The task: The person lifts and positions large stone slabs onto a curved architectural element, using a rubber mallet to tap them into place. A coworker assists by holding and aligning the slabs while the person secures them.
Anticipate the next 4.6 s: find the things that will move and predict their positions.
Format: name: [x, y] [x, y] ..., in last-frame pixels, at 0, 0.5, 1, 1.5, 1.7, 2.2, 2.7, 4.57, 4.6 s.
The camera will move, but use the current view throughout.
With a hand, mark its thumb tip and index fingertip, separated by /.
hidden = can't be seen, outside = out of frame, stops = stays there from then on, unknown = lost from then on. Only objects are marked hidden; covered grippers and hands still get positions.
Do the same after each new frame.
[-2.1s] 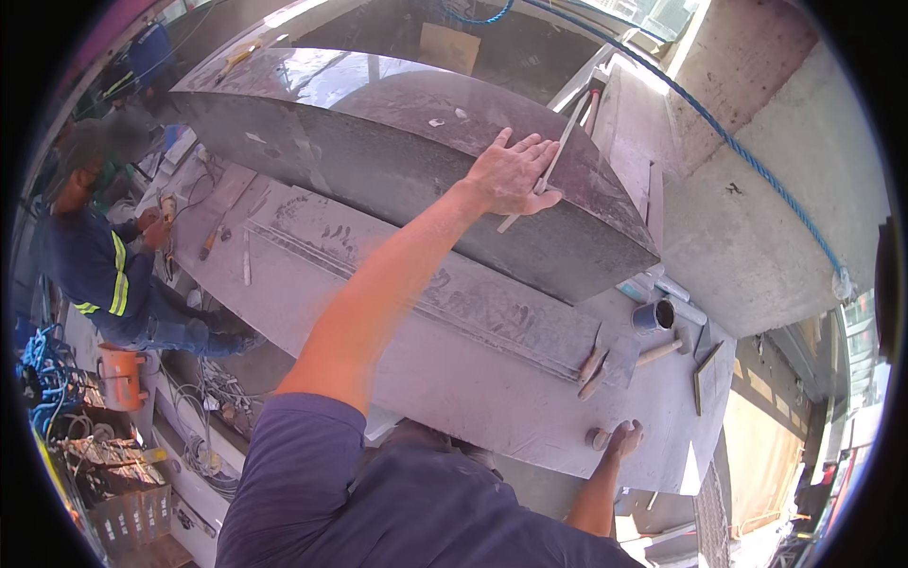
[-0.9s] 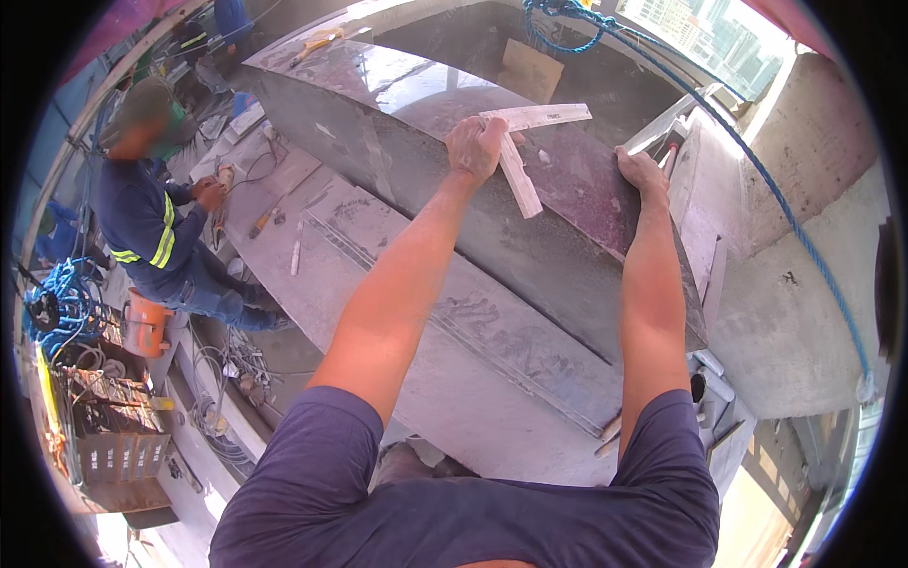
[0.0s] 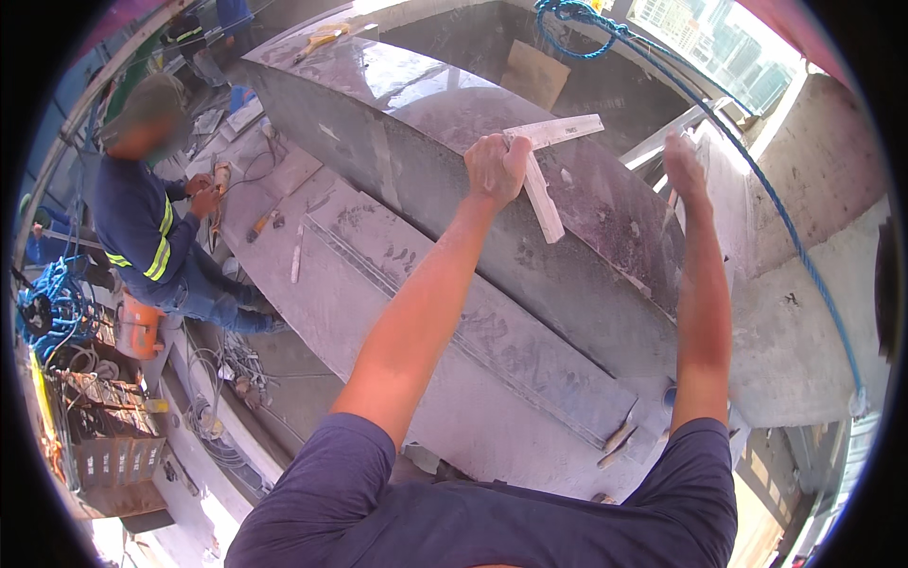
L-shaped metal try square: [536, 136] [528, 143] [528, 197] [488, 506] [484, 514] [563, 520] [595, 531] hidden hidden
left hand: [523, 141]/[519, 155] [518, 139]/[508, 156] [454, 188]/[484, 208] [430, 495]/[438, 483] [415, 511]/[429, 485] outside unknown
right hand: [672, 135]/[670, 129] [637, 168]/[642, 158] [497, 431]/[488, 422] [477, 494]/[472, 468] [487, 499]/[480, 492] [564, 502]/[556, 502] [604, 517]/[594, 513] [331, 497]/[347, 502] [324, 497]/[339, 501]

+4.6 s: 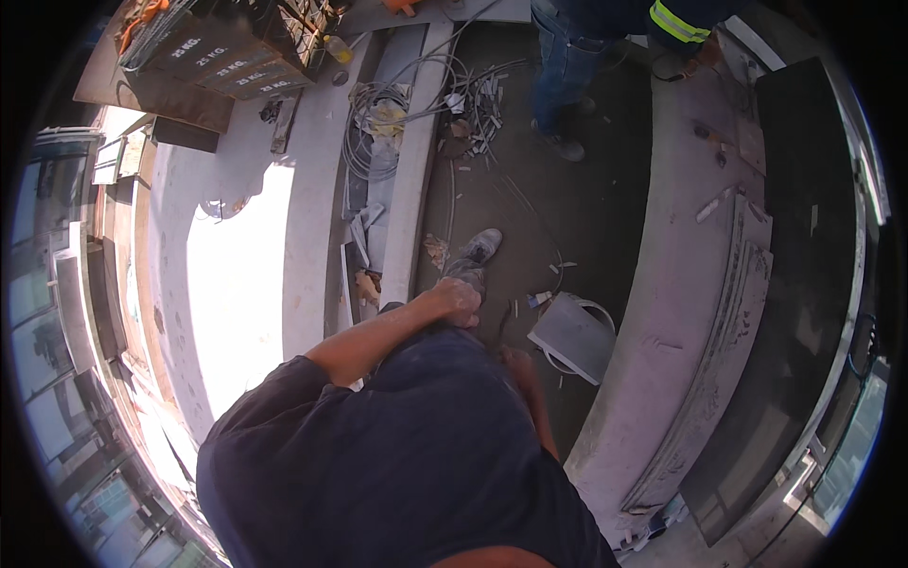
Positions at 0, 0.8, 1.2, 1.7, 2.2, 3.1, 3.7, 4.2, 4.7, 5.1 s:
left hand: [473, 326]/[460, 316] [409, 240]/[415, 242] [442, 257]/[448, 259] [439, 272]/[443, 273] [386, 293]/[395, 293] [438, 135]/[447, 125] [466, 83]/[469, 79] outside outside outside
right hand: [500, 347]/[500, 359] [460, 419]/[446, 411] [402, 415]/[401, 396] [368, 409]/[365, 390] [388, 427]/[380, 416] [531, 194]/[533, 189] [545, 74]/[544, 77] [596, 128]/[591, 134] [567, 136]/[563, 139] [568, 96]/[563, 100]

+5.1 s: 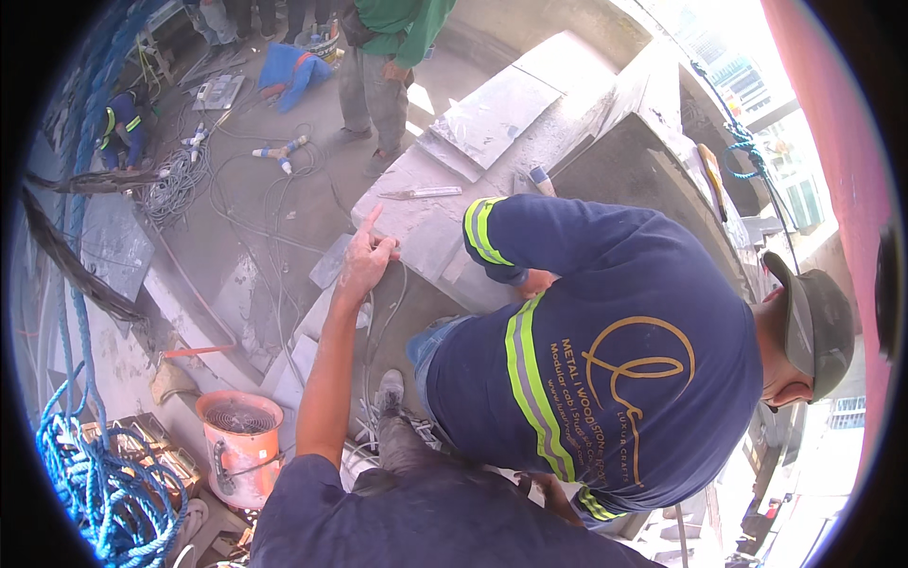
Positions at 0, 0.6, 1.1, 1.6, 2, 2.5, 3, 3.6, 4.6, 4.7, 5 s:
small gray rectangular stone tile: [625, 439] [625, 439] [625, 439] [625, 439] [625, 439] [625, 435] [607, 418] [613, 419] [630, 441] [630, 442] [655, 446]
left hand: [391, 240]/[379, 208] [392, 255]/[393, 248] [398, 392]/[394, 385] [484, 456]/[479, 448] [566, 441]/[557, 436] [591, 431]/[578, 436] [588, 402]/[577, 403] [593, 405]/[583, 408] [583, 437]/[577, 439] [581, 442]/[574, 444] [596, 460]/[591, 455]
right hand: [512, 445]/[508, 444] [487, 470]/[480, 468] [484, 478]/[481, 477] [521, 519]/[520, 518] [551, 505]/[548, 503] [598, 448]/[595, 452] [601, 432]/[599, 431] [583, 421]/[580, 419] [616, 464]/[615, 460] [606, 474]/[604, 471] [597, 500]/[592, 498]

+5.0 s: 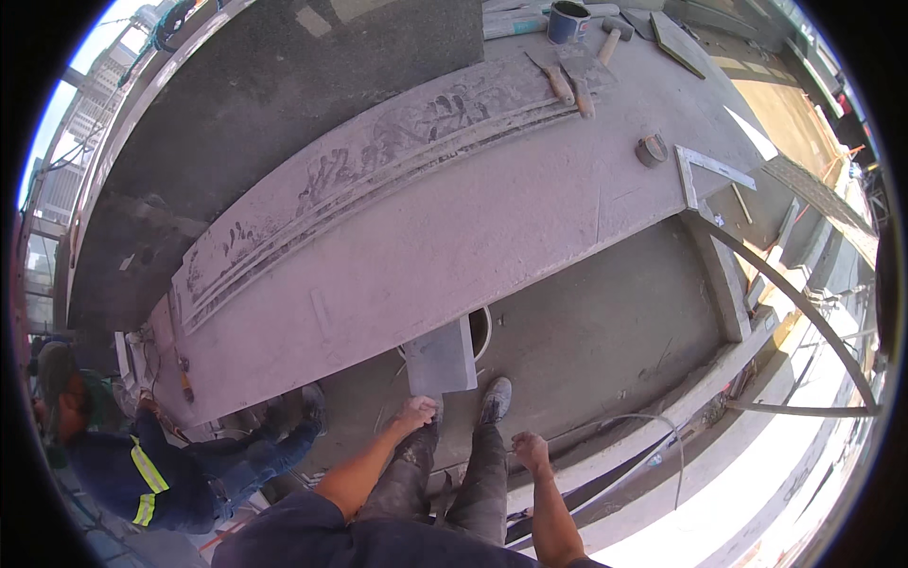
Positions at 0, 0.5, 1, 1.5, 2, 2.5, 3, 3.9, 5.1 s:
left hand: [436, 411]/[434, 404] [369, 471]/[370, 472] [341, 488]/[326, 477] [67, 410]/[65, 399] [101, 168]/[106, 159] [98, 196]/[102, 191] [108, 195]/[111, 187] [107, 198]/[108, 189] [116, 178]/[112, 180]
right hand: [519, 441]/[514, 441] [525, 386]/[521, 396] [492, 364]/[491, 376] [459, 321]/[452, 331] outside outside outside outside outside

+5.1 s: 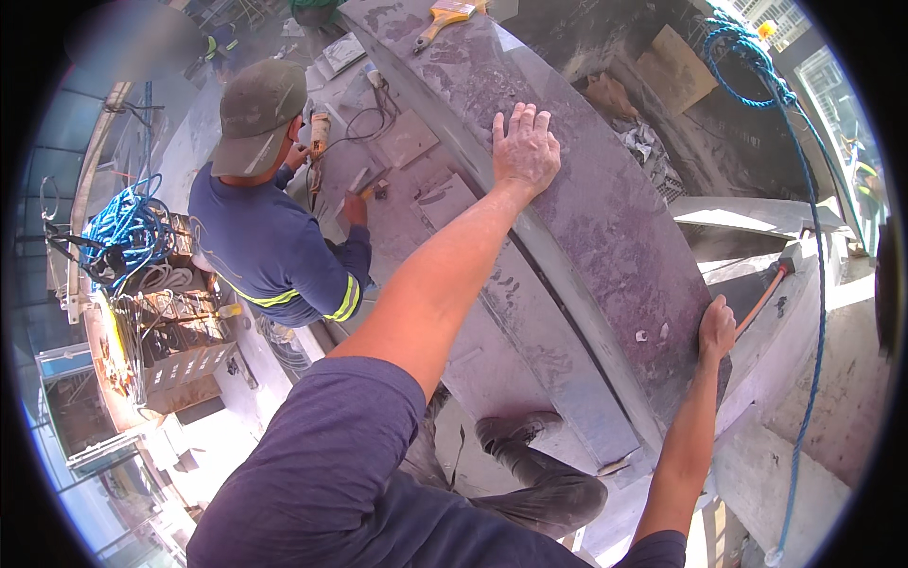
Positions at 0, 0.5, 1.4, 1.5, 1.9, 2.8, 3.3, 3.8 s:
left hand: [548, 136]/[545, 114] [543, 128]/[541, 107] [528, 110]/[523, 88] [527, 108]/[521, 88] [516, 99]/[512, 82] [683, 239]/[672, 222] [677, 232]/[663, 215] [709, 273]/[693, 248]
right hand: [724, 297]/[718, 314] [722, 298]/[714, 309] [726, 299]/[720, 287] [746, 336]/[750, 323] [650, 500]/[647, 495] [634, 464]/[632, 476] [644, 461]/[637, 465] [642, 456]/[634, 460]

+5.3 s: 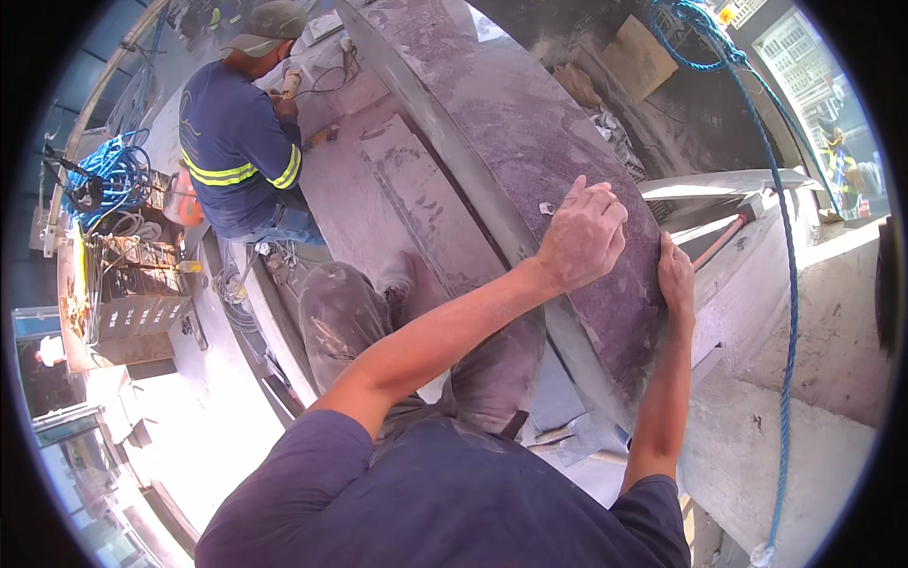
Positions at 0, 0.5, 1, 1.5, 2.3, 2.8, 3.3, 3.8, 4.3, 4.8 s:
left hand: [625, 227]/[627, 212] [583, 271]/[580, 263] [549, 344]/[543, 338] [358, 428]/[359, 420] [351, 303]/[358, 302] [378, 337]/[382, 333] [342, 320]/[347, 311] [326, 408]/[331, 403] [324, 427]/[327, 424] [297, 393]/[299, 390]
right hand: [677, 239]/[672, 250] [673, 215]/[674, 231] [675, 200]/[677, 216] [677, 209]/[684, 224] [684, 234]/[688, 257] [683, 242]/[696, 257] unknown

